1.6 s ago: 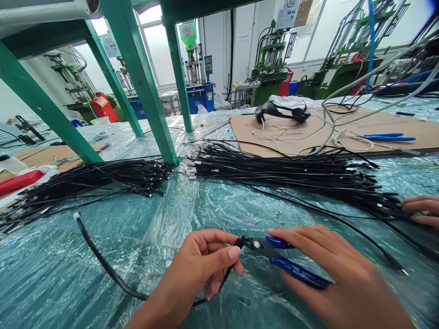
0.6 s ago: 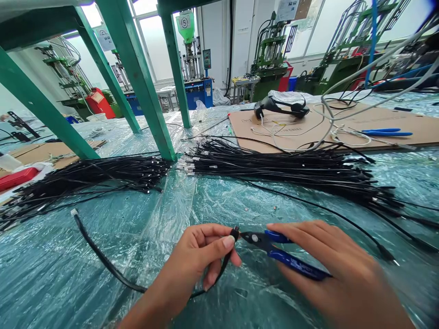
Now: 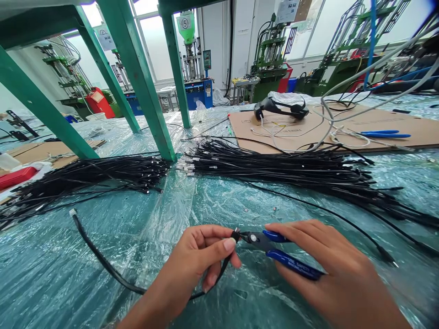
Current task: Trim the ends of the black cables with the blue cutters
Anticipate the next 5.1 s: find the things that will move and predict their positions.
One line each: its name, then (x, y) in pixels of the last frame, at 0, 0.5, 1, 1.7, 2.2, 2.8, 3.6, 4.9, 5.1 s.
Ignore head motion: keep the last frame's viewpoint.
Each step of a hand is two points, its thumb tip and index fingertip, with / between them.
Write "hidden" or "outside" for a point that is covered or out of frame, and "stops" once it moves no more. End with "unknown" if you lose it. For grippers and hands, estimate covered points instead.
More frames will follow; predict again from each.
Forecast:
black cable with connectors: (136, 290) (135, 290) (133, 290) (135, 289) (133, 289) (136, 289) (136, 296) (136, 300) (136, 300)
left hand: (241, 234)/(240, 239) (242, 235)/(243, 239) (241, 235)/(243, 238) (242, 235)/(242, 237) (241, 237)/(243, 240) (240, 235)/(243, 233) (244, 241)/(231, 238) (242, 243)/(229, 243) (242, 246)/(230, 247)

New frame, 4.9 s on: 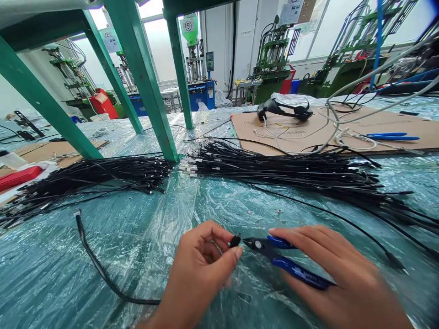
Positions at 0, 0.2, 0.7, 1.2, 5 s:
right hand: (289, 252)/(271, 235) (286, 253)/(270, 234) (284, 254)/(268, 235) (280, 260)/(267, 241) unknown

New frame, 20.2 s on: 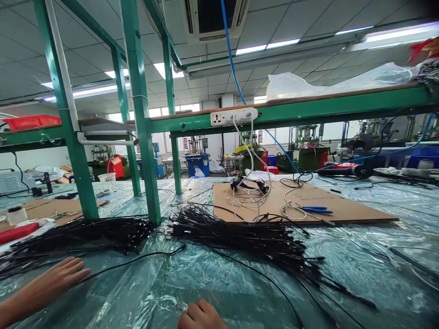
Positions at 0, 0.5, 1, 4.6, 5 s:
black cable with connectors: (113, 244) (103, 269) (103, 269) (98, 274) hidden

